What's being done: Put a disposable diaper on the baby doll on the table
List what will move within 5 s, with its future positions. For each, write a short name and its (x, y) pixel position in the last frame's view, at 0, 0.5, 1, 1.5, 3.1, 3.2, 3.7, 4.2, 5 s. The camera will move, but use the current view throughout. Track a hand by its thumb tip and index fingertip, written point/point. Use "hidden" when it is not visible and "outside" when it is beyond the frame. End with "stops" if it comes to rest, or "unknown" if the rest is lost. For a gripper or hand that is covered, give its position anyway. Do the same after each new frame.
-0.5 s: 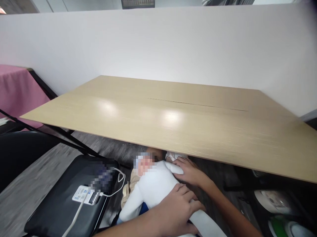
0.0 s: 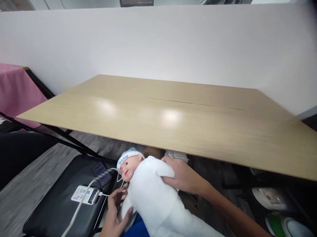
baby doll in white outfit: (156, 196) (187, 184) (190, 160) (182, 138) (176, 97) stops
left hand: (131, 205)/(123, 192) (152, 176)/(155, 155) (157, 147)/(157, 137) (157, 130)/(150, 124) (151, 93)/(150, 92) (149, 91)/(148, 93) (146, 92)/(146, 95) (143, 90)/(146, 94) (103, 185)/(104, 187)
right hand: (165, 178)/(161, 169) (212, 161)/(210, 154) (212, 150)/(215, 148) (205, 136)/(207, 134) (199, 98)/(199, 100) (201, 98)/(201, 100) (203, 101)/(203, 103) (205, 98)/(204, 100) (183, 177)/(186, 188)

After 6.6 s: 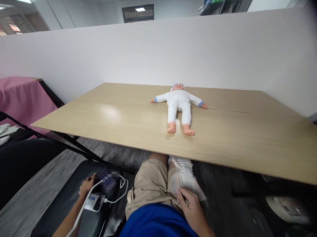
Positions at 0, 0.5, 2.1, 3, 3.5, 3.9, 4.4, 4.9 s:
left hand: (98, 171)/(96, 178) (108, 179)/(98, 180) (105, 177)/(97, 181) (105, 177)/(96, 182) (104, 179)/(95, 182) (97, 180)/(99, 180) unknown
right hand: (176, 191)/(180, 205) (167, 200)/(171, 216) stops

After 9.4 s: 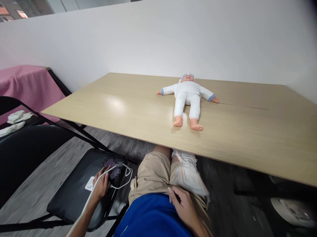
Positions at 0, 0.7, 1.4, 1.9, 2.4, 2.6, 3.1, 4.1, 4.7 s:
left hand: (107, 175)/(109, 167) (111, 176)/(114, 168) (107, 175)/(107, 167) (107, 175)/(106, 167) (106, 176)/(107, 169) (105, 173)/(105, 167) (103, 169)/(102, 164) (103, 169)/(102, 164) (106, 173)/(108, 166)

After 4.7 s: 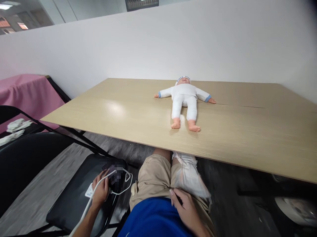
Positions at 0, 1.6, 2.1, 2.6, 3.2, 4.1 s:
white disposable diaper: (189, 176) (187, 175) (193, 175) (190, 163) (186, 174) (184, 151)
left hand: (107, 178)/(108, 171) (181, 165)/(180, 168) (186, 186)/(191, 183) (181, 179)/(176, 176) (182, 175)/(172, 175) (166, 127)/(170, 122)
right hand: (171, 191)/(174, 206) (197, 170)/(199, 171) unknown

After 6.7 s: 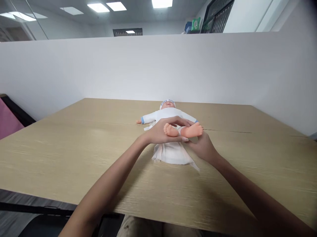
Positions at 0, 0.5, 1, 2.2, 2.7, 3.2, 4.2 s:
baby doll in white outfit: (169, 115) (170, 123) stops
white disposable diaper: (173, 151) (172, 147) (172, 147) (172, 145) (173, 130) (171, 128) (172, 145)
left hand: (188, 141)/(189, 128) (156, 161)/(164, 146) (148, 156)/(164, 148) (162, 155)/(163, 152) (165, 119)/(162, 123) (165, 114)/(164, 120) (190, 137)/(183, 130)
right hand: (180, 137)/(181, 123) (195, 153)/(185, 151) (193, 153)/(185, 153) (187, 156)/(179, 147) (183, 120)/(182, 127) unknown

